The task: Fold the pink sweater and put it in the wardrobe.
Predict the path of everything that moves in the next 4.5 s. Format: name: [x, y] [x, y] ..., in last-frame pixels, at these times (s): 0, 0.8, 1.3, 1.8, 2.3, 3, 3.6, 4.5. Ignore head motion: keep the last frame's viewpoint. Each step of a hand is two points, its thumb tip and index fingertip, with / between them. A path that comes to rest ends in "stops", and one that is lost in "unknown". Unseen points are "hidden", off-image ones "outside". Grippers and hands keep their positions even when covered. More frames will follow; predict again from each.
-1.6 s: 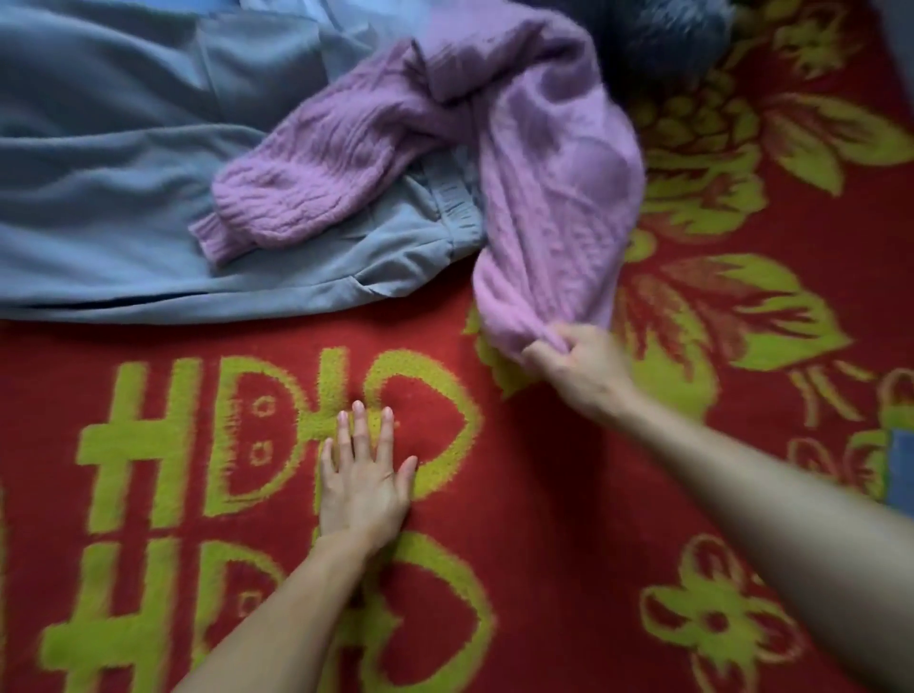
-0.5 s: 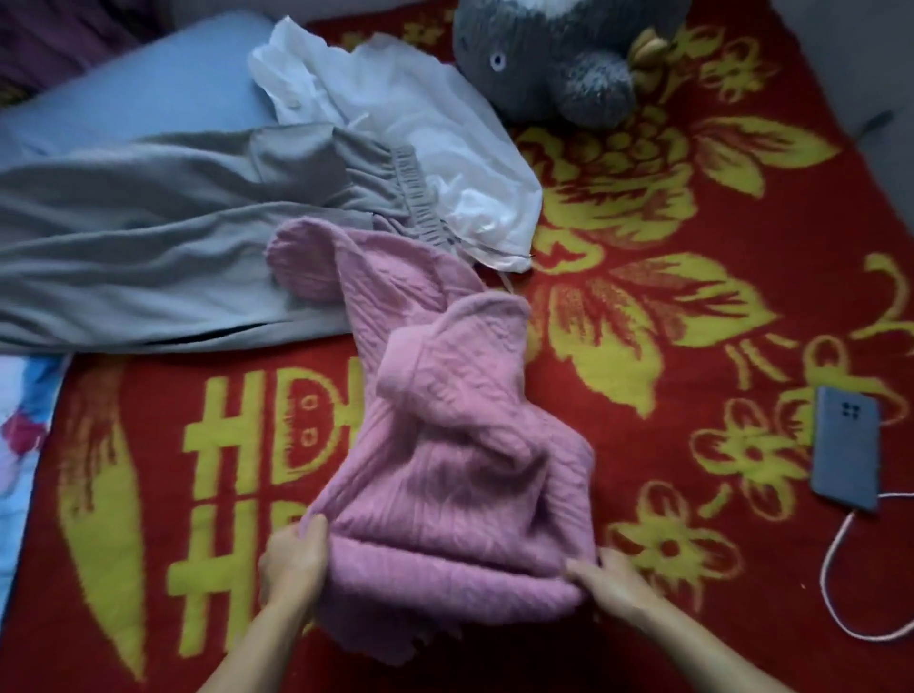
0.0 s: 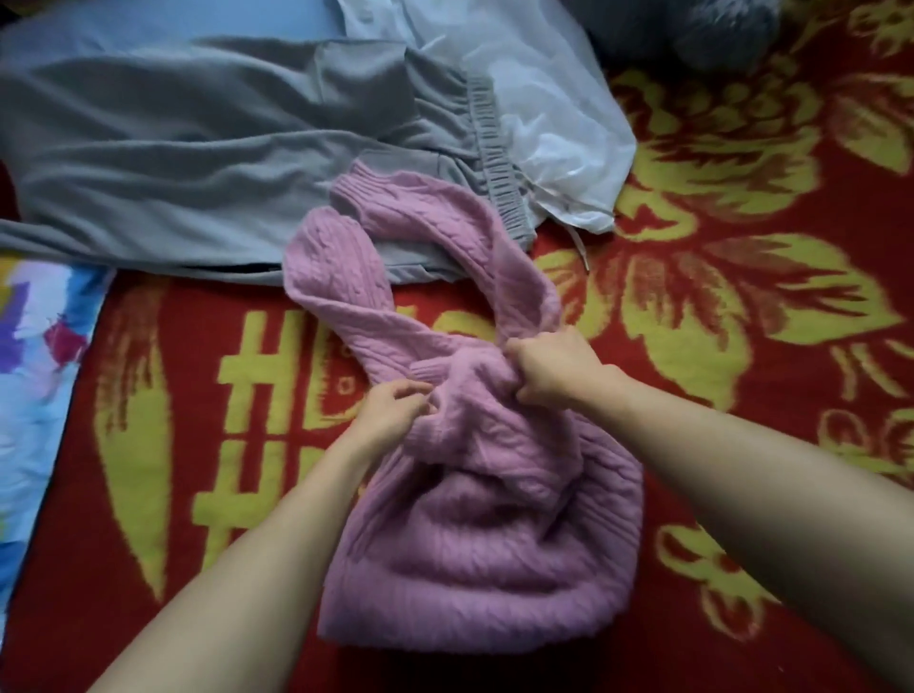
pink knit sweater: [478, 493] [541, 589] hidden hidden [538, 672] [531, 522] [463, 534] [479, 674]
left hand: [424, 409]/[429, 392] [377, 522]/[350, 510] unknown
right hand: [517, 380]/[503, 344] [776, 623]/[816, 614] unknown

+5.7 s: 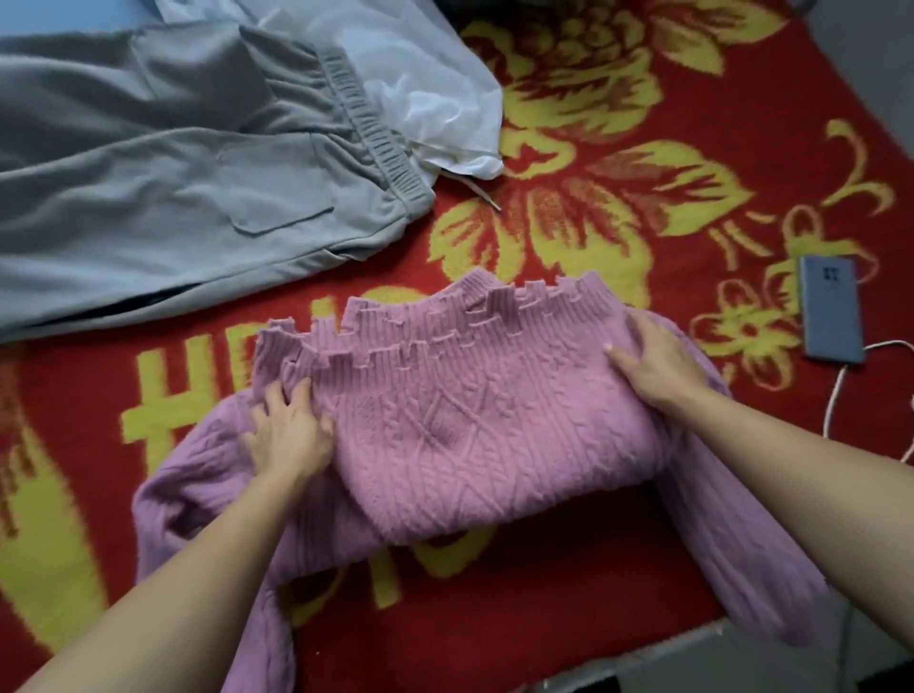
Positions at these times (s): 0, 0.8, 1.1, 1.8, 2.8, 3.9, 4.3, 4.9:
pink knit sweater: [464, 421] [516, 446] [541, 456] [436, 435] [416, 443] [445, 424] stops
left hand: [322, 414]/[302, 383] [626, 503]/[641, 448] [592, 488]/[581, 447] [433, 417]/[406, 400] [181, 633]/[172, 622] [322, 467]/[297, 462] [291, 426]/[266, 370] [307, 449]/[300, 446]
right hand: [607, 344]/[625, 312] [866, 620]/[853, 624] outside [550, 345]/[551, 358] [238, 682]/[291, 641] [493, 450]/[490, 411] [482, 374]/[478, 352] [459, 442]/[457, 411]

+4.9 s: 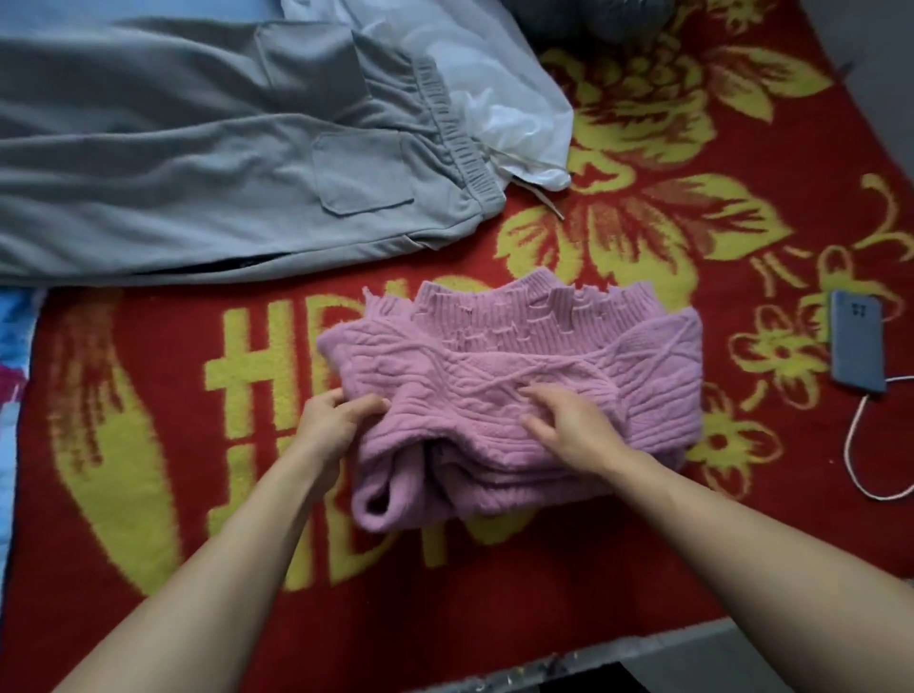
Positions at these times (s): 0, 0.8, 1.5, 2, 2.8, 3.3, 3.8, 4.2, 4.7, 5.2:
pink knit sweater: [514, 400] [773, 330] [665, 363] [763, 516] hidden hidden hidden outside outside outside
left hand: [395, 404]/[388, 401] [647, 341]/[643, 332] [596, 368]/[508, 351] [608, 482]/[543, 424] unknown
right hand: [522, 418]/[519, 391] [758, 307]/[736, 292] [651, 329]/[679, 301] [679, 432]/[676, 363] unknown

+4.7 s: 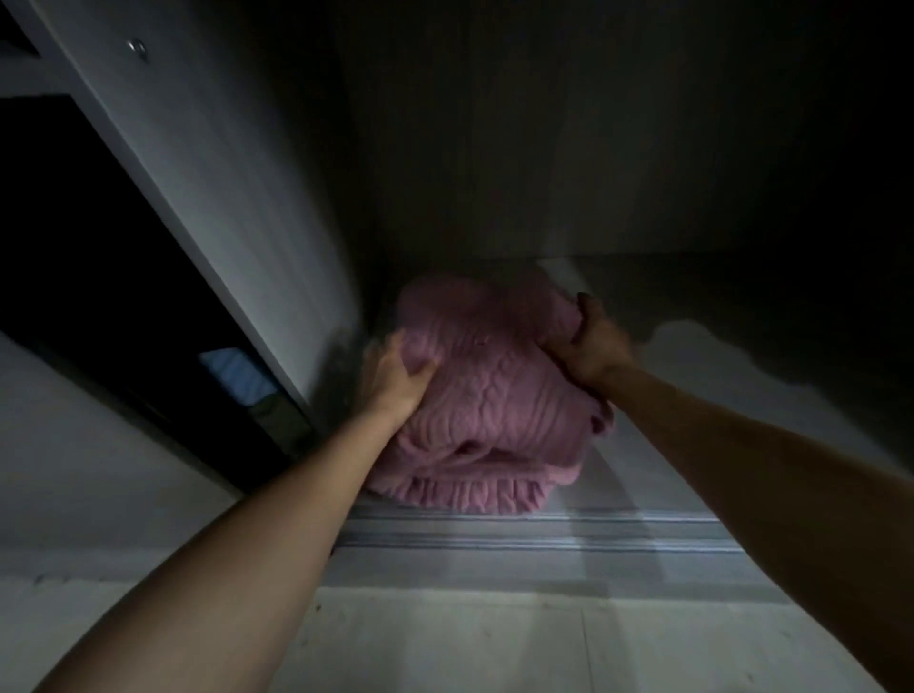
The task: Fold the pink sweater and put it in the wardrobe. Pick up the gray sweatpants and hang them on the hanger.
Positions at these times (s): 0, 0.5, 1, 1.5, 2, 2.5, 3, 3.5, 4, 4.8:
pink knit sweater: [488, 389] [491, 396] [459, 339] [449, 302] [449, 302] [449, 302] hidden hidden hidden hidden
left hand: [435, 355]/[401, 326] [452, 444]/[443, 395] [435, 384]/[420, 338] [380, 557]/[381, 535] unknown
right hand: [539, 336]/[582, 297] [514, 486]/[512, 422] [484, 402]/[490, 345] [621, 546]/[600, 462] unknown

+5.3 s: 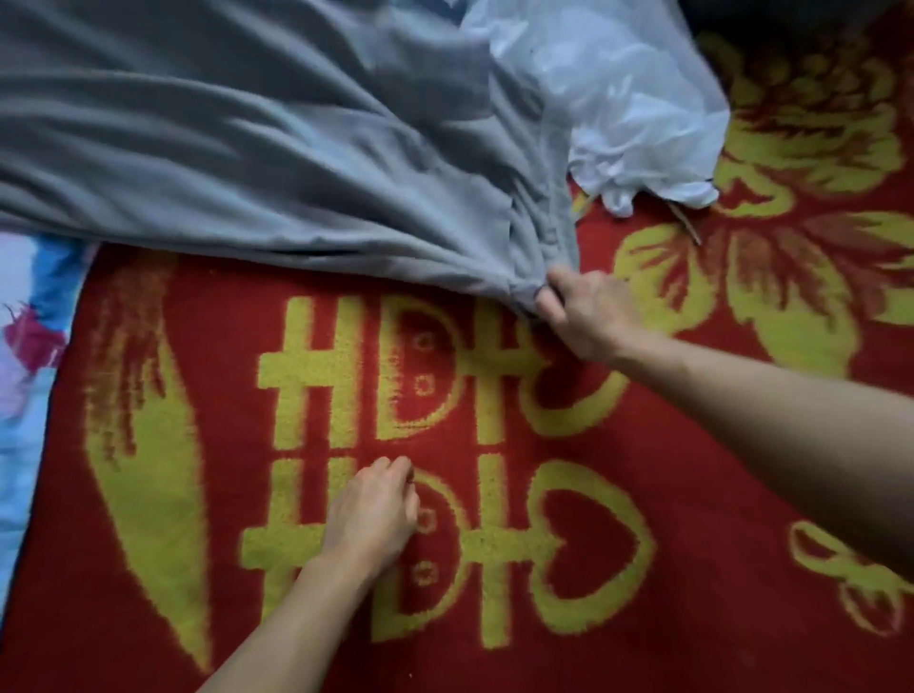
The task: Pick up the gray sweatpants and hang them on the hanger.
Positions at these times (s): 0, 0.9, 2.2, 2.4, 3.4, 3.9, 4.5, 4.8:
gray sweatpants: [300, 143] [310, 369] hidden hidden hidden hidden [655, 473] [577, 410]
left hand: [414, 471]/[411, 472] [549, 589]/[520, 554] unknown
right hand: [541, 288]/[557, 292] [542, 363]/[535, 344] unknown

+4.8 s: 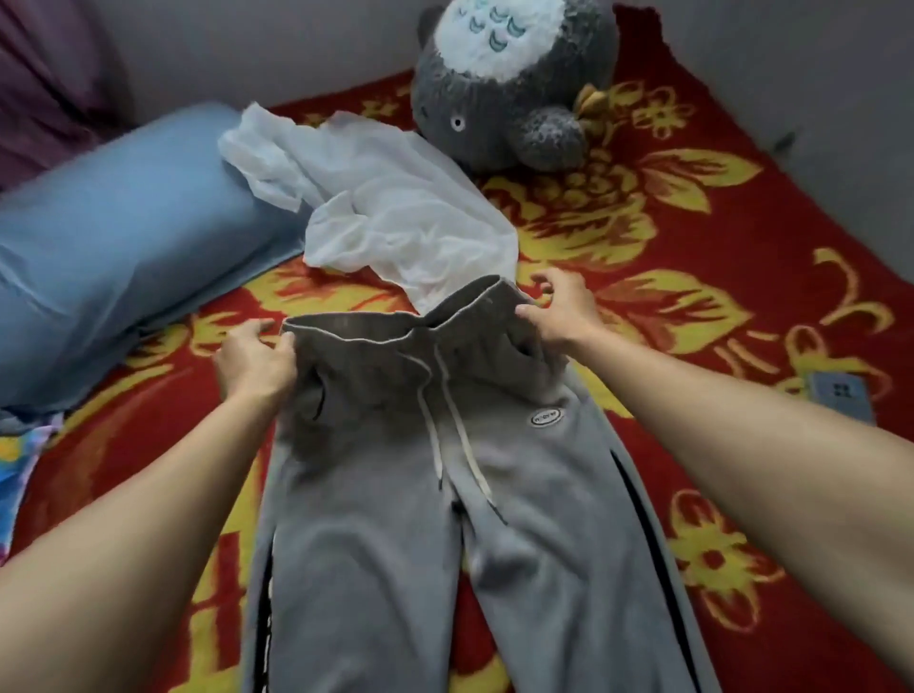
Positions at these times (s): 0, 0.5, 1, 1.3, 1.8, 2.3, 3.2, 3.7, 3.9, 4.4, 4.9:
gray sweatpants: [457, 493] [496, 496] [399, 511] [356, 552] [363, 601] outside [327, 649] [335, 620] [356, 542] [335, 515] outside
left hand: [290, 330]/[277, 326] [535, 366]/[570, 343] [376, 350]/[385, 337] [251, 436]/[268, 406] outside outside outside [290, 626]/[288, 586] [318, 538]/[301, 505] [319, 531]/[296, 500] outside/[41, 567]
right hand: [518, 309]/[531, 282] [597, 494]/[627, 495] [442, 585]/[458, 547] [306, 673]/[317, 596] outside outside outside [410, 511]/[439, 488] [367, 413]/[406, 393] [307, 364]/[324, 354] outside

